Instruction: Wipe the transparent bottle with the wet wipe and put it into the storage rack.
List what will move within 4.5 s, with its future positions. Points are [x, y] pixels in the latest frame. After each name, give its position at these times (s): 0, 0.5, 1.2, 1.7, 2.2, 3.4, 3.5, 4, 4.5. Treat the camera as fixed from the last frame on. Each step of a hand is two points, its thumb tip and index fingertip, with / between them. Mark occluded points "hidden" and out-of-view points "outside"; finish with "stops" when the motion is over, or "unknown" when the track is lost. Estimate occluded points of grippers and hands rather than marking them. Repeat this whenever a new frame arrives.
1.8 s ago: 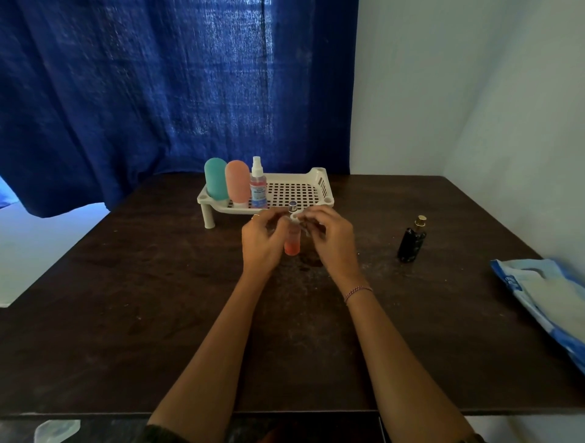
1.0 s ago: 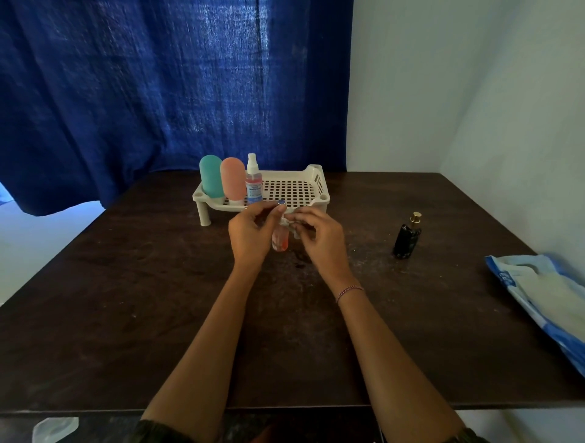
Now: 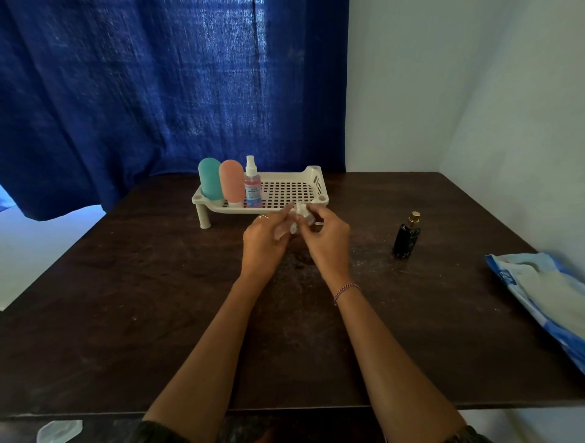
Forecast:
transparent pink spray bottle with silver top: [284, 227] [285, 224] [287, 222] [294, 234] [293, 236] [279, 230] [277, 232] stops
white wet wipe: [301, 215] [308, 212] [305, 208] [304, 215] [297, 223] [284, 238] [290, 245] [287, 222] [288, 235]
left hand: [292, 227]/[289, 202] [286, 221]/[282, 198] [289, 221]/[285, 195] [291, 222]/[287, 199] [283, 215]/[283, 205] [267, 210]/[267, 200] [264, 212]/[265, 198] [277, 211]/[278, 195] [274, 212]/[269, 195]
right hand: [299, 216]/[307, 203] [303, 214]/[301, 207] [304, 212]/[309, 197] [302, 214]/[304, 200] [303, 223]/[297, 211] [288, 241]/[287, 231] [291, 245]/[290, 236] [292, 226]/[291, 212] [290, 233]/[291, 224]

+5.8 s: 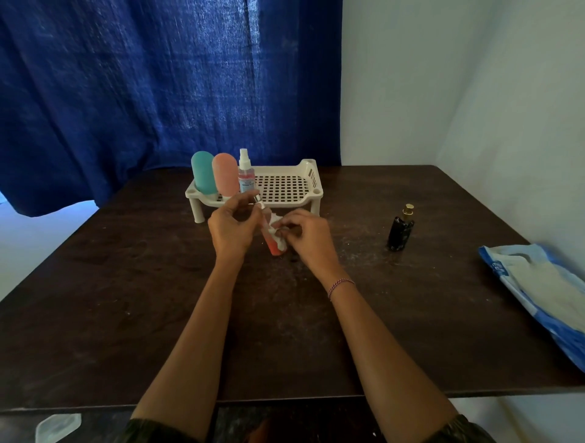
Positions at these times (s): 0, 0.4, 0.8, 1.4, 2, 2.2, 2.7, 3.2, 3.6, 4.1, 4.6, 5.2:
transparent pink spray bottle with silver top: [270, 230] [275, 232] [269, 231] [268, 234] [266, 233] [266, 233] [270, 231] [268, 231] [264, 220] [251, 211] [253, 210] [260, 213]
white wet wipe: [278, 230] [280, 213] [272, 229] [268, 223] [271, 212] [271, 213] [277, 214] [273, 222] [271, 229] [273, 217] stops
left hand: [259, 206]/[255, 190] [268, 206]/[264, 195] [259, 203]/[258, 191] [265, 202]/[260, 197] [260, 203]/[260, 194] [262, 204]/[262, 195] [266, 206]/[267, 194] [264, 204]/[261, 191] [265, 211]/[252, 185] [243, 203]/[229, 193] [240, 200]/[237, 192] [249, 202]/[257, 193]
right hand: [278, 229]/[275, 221] [288, 217]/[284, 203] [275, 235]/[271, 225] [273, 228]/[268, 217] [273, 222]/[271, 208] [276, 221]/[272, 207] [277, 215]/[279, 203] [271, 229]/[274, 216] [276, 234]/[272, 221] [274, 226]/[277, 214] stops

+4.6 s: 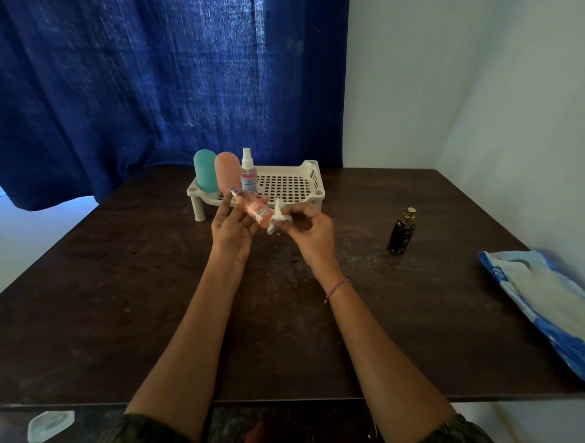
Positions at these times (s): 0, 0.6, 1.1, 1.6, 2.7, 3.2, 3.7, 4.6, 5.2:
transparent pink spray bottle with silver top: [255, 209] [262, 213] [278, 226] [293, 227] [285, 225] [286, 220] [277, 205] [269, 203] [275, 199]
white wet wipe: [278, 216] [278, 215] [281, 213] [300, 203] [303, 210] [305, 212] [296, 210] [294, 208] [294, 217]
left hand: [242, 199]/[239, 191] [252, 201]/[259, 192] [272, 211]/[281, 194] [292, 232]/[292, 205] [291, 231]/[294, 204] [288, 227]/[287, 203] [280, 213]/[273, 195] [263, 203]/[269, 198] [276, 209]/[279, 197]
right hand: [275, 224]/[282, 213] [276, 222]/[278, 212] [278, 220]/[283, 207] [293, 208]/[302, 202] [297, 208]/[300, 206] [302, 208]/[309, 198] [289, 216]/[298, 202] [285, 215]/[290, 204] [285, 215]/[290, 207]

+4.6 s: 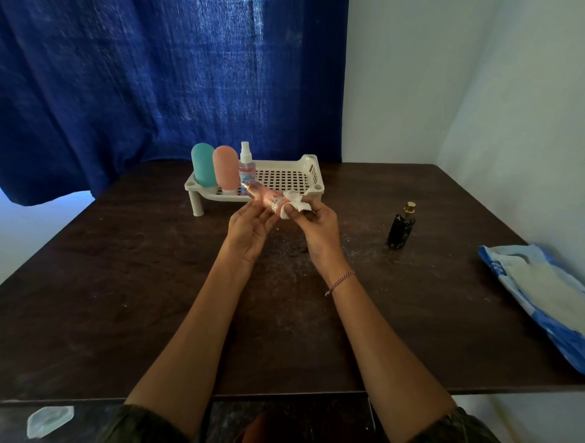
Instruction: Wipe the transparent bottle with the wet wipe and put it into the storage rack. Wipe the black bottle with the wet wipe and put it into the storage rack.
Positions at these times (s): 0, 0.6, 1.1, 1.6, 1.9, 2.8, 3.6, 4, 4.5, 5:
transparent pink spray bottle with silver top: [268, 197] [274, 193] [290, 211] [274, 199] [270, 198] [275, 181] [267, 171] stops
white wet wipe: [293, 203] [293, 211] [302, 204] [302, 229] [305, 244] stops
left hand: [262, 197]/[268, 192] [275, 203]/[278, 191] [288, 215]/[288, 197] [276, 204]/[268, 187] [274, 203]/[263, 185] [265, 182]/[265, 177] [259, 179]/[268, 187] [257, 179]/[268, 189] [252, 180]/[262, 189] [283, 180]/[285, 182]
right hand: [284, 209]/[290, 199] [285, 209]/[290, 202] [292, 203]/[298, 197] [291, 235]/[300, 225] [292, 233]/[301, 225] [280, 193]/[283, 179] [269, 183]/[271, 177] [267, 185]/[270, 181] [280, 184]/[285, 165] [298, 180]/[302, 167]

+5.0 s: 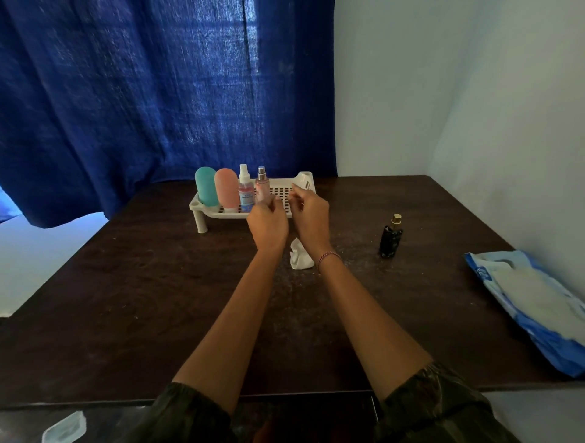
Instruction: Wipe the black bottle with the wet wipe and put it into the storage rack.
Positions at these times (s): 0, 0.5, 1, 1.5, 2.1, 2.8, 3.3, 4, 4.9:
white wet wipe: [301, 256] [301, 256] [301, 256] [301, 256] [301, 256] [301, 256] [304, 251] [298, 223] [301, 219]
black bottle with gold top: [390, 238] [390, 238] [377, 231] [357, 228] [287, 214] [284, 234] [282, 232] [296, 248] [300, 243]
left hand: [278, 198]/[280, 200] [342, 204]/[340, 196] [379, 234]/[378, 214] [364, 232]/[362, 217] [286, 214]/[285, 199] [284, 229]/[278, 214] [290, 236]/[276, 213] [299, 239]/[294, 224] [302, 241]/[296, 225]
right hand: [291, 197]/[295, 186] [351, 201]/[350, 186] [382, 226]/[383, 210] [370, 223]/[361, 208] [290, 199]/[295, 187] [290, 246]/[296, 231] [302, 248]/[302, 235] [296, 222]/[307, 204] [301, 215]/[309, 210]

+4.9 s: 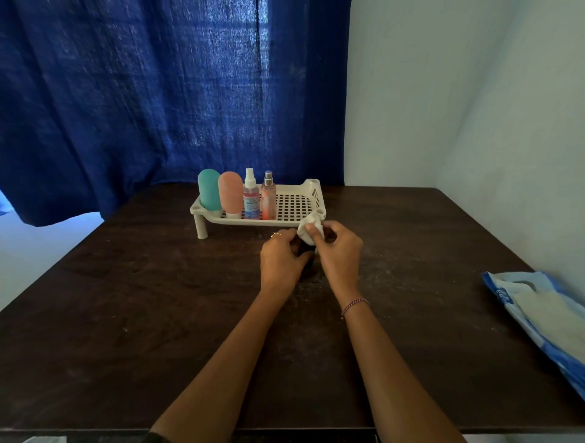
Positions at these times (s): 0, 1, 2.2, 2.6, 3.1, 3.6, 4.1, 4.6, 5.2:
white wet wipe: [310, 228] [308, 236] [307, 233] [295, 250] [296, 253] [294, 243] [302, 236] [289, 260] [292, 245]
black bottle with gold top: [306, 253] [302, 260] [297, 251] [287, 241] [285, 244] [295, 257] [294, 254] [285, 243] [287, 258]
left hand: [310, 251]/[304, 234] [308, 249]/[300, 232] [294, 231]/[293, 219] [280, 225]/[276, 219] [277, 224]/[272, 220] [285, 226]/[282, 219] [286, 228]/[290, 218] [284, 230]/[279, 216] [287, 230]/[291, 221]
right hand: [310, 223]/[318, 219] [304, 238]/[307, 224] [307, 233]/[311, 229] [295, 250]/[297, 240] [299, 255]/[298, 245] [296, 244]/[296, 233] [301, 237]/[302, 229] [291, 258]/[288, 249] [294, 242]/[294, 232]

